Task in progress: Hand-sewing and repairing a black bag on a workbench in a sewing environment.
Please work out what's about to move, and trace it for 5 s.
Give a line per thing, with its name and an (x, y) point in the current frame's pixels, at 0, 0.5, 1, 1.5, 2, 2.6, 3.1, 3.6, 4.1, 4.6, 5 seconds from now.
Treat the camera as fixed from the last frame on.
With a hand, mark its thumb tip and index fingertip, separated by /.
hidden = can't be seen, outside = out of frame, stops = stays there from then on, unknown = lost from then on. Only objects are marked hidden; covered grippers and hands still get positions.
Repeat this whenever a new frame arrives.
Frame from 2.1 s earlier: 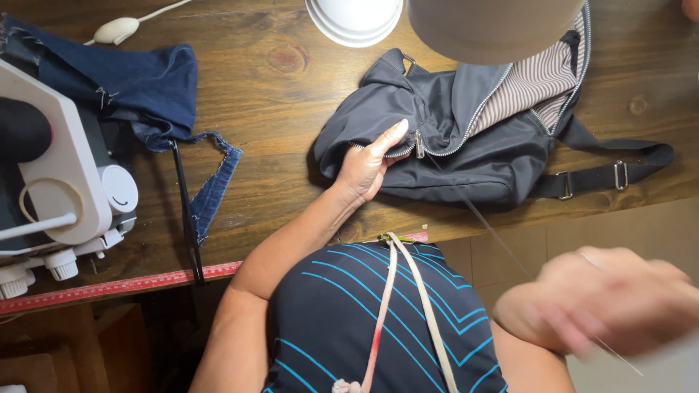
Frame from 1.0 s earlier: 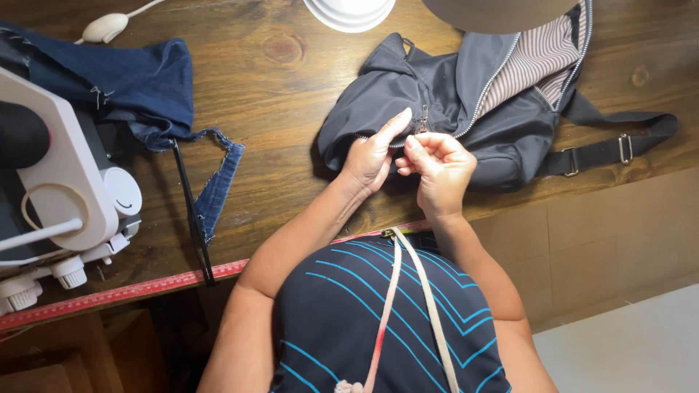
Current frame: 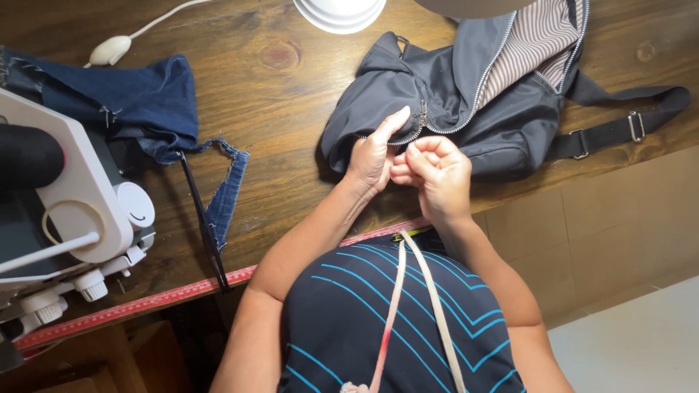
black backpack with striped lining: (459, 104) (455, 101) (450, 94) (448, 93) (451, 95) stops
sewing needle with black thread: (411, 143) (427, 122) (426, 114) (425, 108) (425, 110) (426, 112) (425, 112) (427, 114) (429, 111) (427, 111) (436, 108)
left hand: (404, 109)/(407, 125) (413, 125)/(404, 109) (413, 125)/(403, 107) (412, 124)/(402, 105) (411, 124)/(401, 106) (413, 121)/(406, 99) (412, 120)/(408, 99) (414, 122)/(414, 101) stops
right hand: (414, 146)/(416, 147) (440, 120)/(434, 124) (446, 107)/(433, 114) (449, 102)/(432, 112) (426, 105)/(427, 108) (426, 114)/(427, 105) (425, 115)/(426, 108) (425, 116)/(426, 107) (427, 112)/(429, 107) (426, 114)/(428, 106) (438, 104)/(442, 100)

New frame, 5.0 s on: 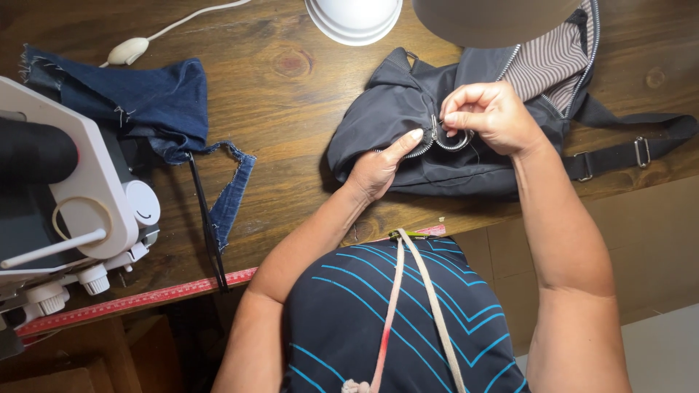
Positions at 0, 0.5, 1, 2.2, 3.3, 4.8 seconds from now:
black backpack with striped lining: (459, 111) (458, 111) (457, 112) (458, 113) (469, 125) (472, 127)
sewing needle with black thread: (441, 121) (435, 123) (433, 124) (429, 128) (314, 292) (407, 158)
left hand: (421, 132)/(422, 112) (419, 133)/(418, 113) (420, 132)/(421, 114) (424, 135)/(428, 118) (415, 129)/(414, 117) (417, 132)/(414, 160)
right hand: (443, 118)/(447, 114) (439, 117)/(442, 112) (431, 123)/(435, 120) (432, 127)/(436, 123) (323, 301)/(318, 291) (413, 156)/(413, 159)

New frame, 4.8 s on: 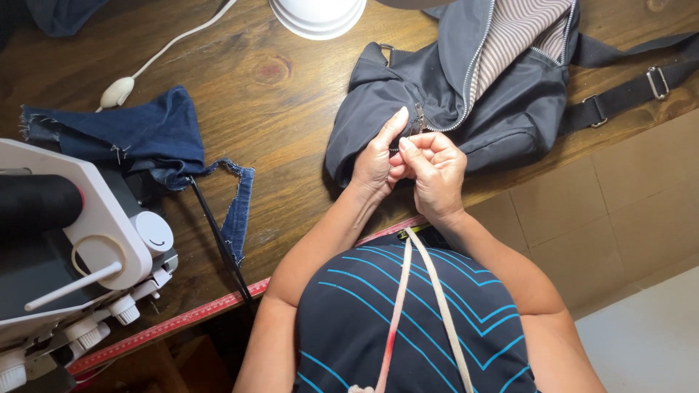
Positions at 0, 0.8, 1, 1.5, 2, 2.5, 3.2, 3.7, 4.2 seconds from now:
left hand: (404, 115)/(407, 143) (403, 114)/(412, 142) (402, 114)/(412, 142) (403, 115)/(417, 143) (405, 108)/(421, 136) (404, 110)/(414, 137) (406, 111)/(413, 133) (405, 113)/(417, 134) (405, 110)/(418, 126)

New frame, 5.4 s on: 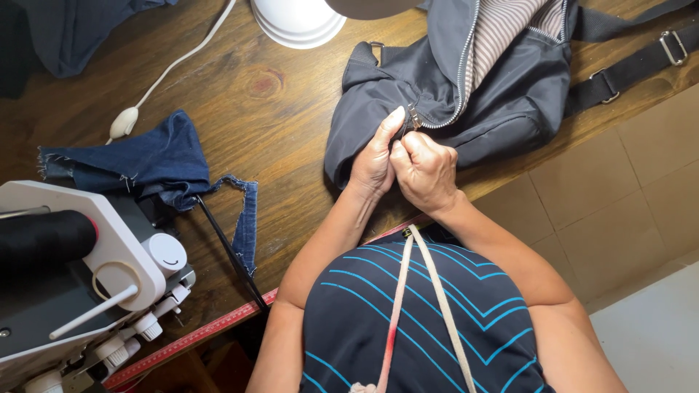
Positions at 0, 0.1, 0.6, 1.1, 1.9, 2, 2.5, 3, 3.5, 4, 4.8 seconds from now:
sewing needle with black thread: (400, 138) (401, 138) (406, 137) (411, 135) (406, 139) (407, 138) (400, 135) (410, 128) (404, 113) (427, 78) (397, 107)
left hand: (399, 114)/(411, 107) (399, 117)/(411, 110) (405, 123)/(417, 115) (408, 122)/(420, 115) (400, 111)/(416, 100) (400, 112)/(416, 102) (395, 111)/(414, 104) (399, 116)/(416, 113) (394, 108)/(405, 92) (391, 109)/(403, 96) (392, 106)/(398, 95)
right hand: (398, 140)/(407, 160) (400, 140)/(409, 159) (405, 139)/(414, 162) (412, 135)/(418, 156) (418, 138)/(424, 140) (418, 139)/(424, 131) (405, 138)/(399, 141) (414, 132)/(407, 141) (410, 112)/(409, 105) (427, 75)/(422, 86) (395, 105)/(401, 99)

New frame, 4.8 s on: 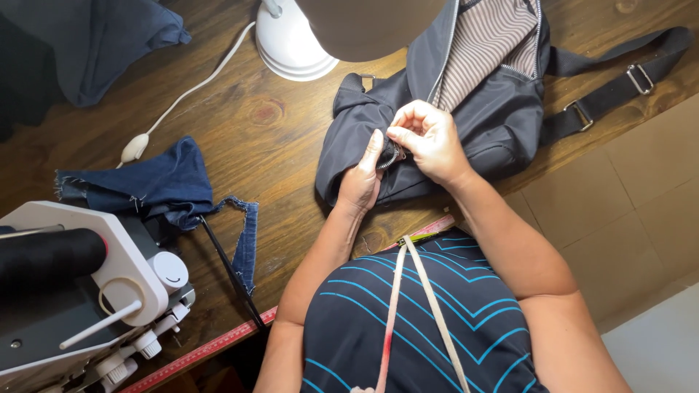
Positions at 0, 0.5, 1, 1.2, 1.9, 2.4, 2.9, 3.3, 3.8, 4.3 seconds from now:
sewing needle with black thread: (388, 132) (440, 78) (453, 150) (459, 186) (491, 362) (388, 172) (388, 169) (388, 168) (384, 171) (378, 174)
left hand: (383, 131)/(389, 122) (383, 139)/(384, 130) (383, 144)/(387, 138) (381, 144)/(386, 137) (386, 155)/(386, 148) (380, 149)/(389, 176) (379, 147)/(382, 186) (377, 147)/(384, 178) (382, 147)/(390, 165) (385, 149)/(389, 164)
right hand: (386, 130)/(391, 125) (436, 73)/(446, 78) outside/(623, 7) outside/(642, 38) (490, 345)/(492, 348) (390, 172)/(390, 175) (392, 168)/(389, 173) (392, 167)/(389, 173) (390, 170)/(395, 170) (381, 176)/(388, 170)

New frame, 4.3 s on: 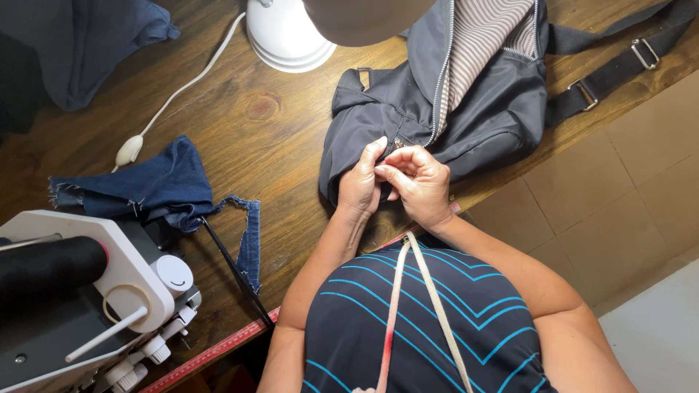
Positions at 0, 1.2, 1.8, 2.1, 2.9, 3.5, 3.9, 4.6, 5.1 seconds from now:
sewing needle with black thread: (379, 165) (379, 168) (380, 166) (378, 165) (378, 164) (384, 155) (386, 135) hidden hidden
left hand: (385, 139)/(389, 154) (380, 138)/(389, 155) (378, 135)/(389, 150) (379, 134)/(389, 146) (378, 135)/(386, 139) (384, 138)/(386, 129) (383, 137)/(394, 132) (380, 153)/(380, 153) (379, 150)/(378, 144)
right hand: (382, 167)/(389, 160) (383, 174)/(387, 160) (383, 170)/(388, 157) (383, 167)/(390, 157) (383, 165)/(389, 164) (388, 150)/(401, 153) (390, 134)/(394, 129) unknown

